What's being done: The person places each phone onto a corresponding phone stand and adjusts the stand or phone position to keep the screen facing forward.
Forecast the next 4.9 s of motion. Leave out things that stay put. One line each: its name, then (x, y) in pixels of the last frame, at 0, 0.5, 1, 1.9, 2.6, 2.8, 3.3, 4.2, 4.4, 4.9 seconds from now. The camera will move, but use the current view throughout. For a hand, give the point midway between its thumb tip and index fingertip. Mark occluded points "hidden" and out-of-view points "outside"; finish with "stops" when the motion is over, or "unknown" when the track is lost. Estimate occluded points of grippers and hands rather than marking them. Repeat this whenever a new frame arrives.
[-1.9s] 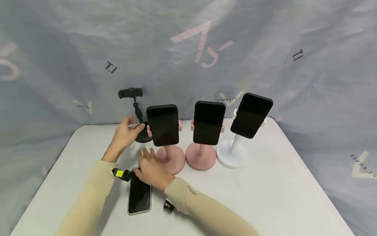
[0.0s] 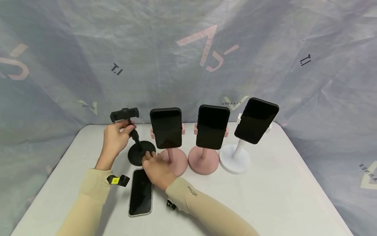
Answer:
black phone stand: (135, 136) (134, 141) (133, 147) (132, 151) stops
phone in clear case: (141, 192) (141, 195) (142, 203) (143, 209) (143, 209) (143, 209) (144, 207) (144, 208) (149, 204) (156, 193)
left hand: (133, 124) (132, 130) (131, 136) (130, 142) (128, 164) (134, 182) (149, 214) (138, 217) (142, 210) (152, 185)
right hand: (146, 162) (146, 167) (147, 172) (149, 179) (152, 189) (152, 187) (150, 189) (153, 187) (154, 180) (160, 169)

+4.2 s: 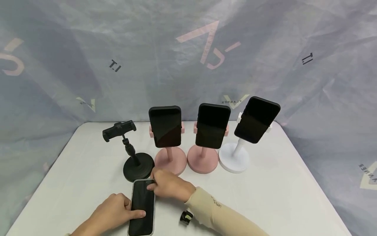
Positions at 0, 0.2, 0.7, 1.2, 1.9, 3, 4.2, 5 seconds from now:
phone in clear case: (142, 207) (148, 203) (155, 193) (149, 174) (145, 152) (142, 143) (128, 136) (122, 132)
left hand: (137, 216) (140, 209) (150, 184) (142, 169) (137, 149) (135, 138) (119, 134) (118, 132)
right hand: (151, 186) (153, 179) (158, 169) (162, 172) (167, 173) (154, 161) (140, 154) (134, 148)

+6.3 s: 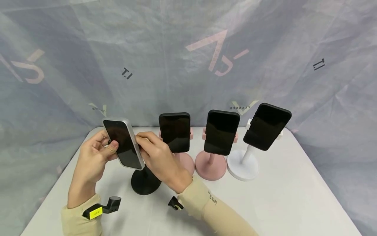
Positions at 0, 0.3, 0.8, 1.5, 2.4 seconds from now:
right hand: (136, 142) (138, 144) (141, 145) (147, 137) (145, 137)

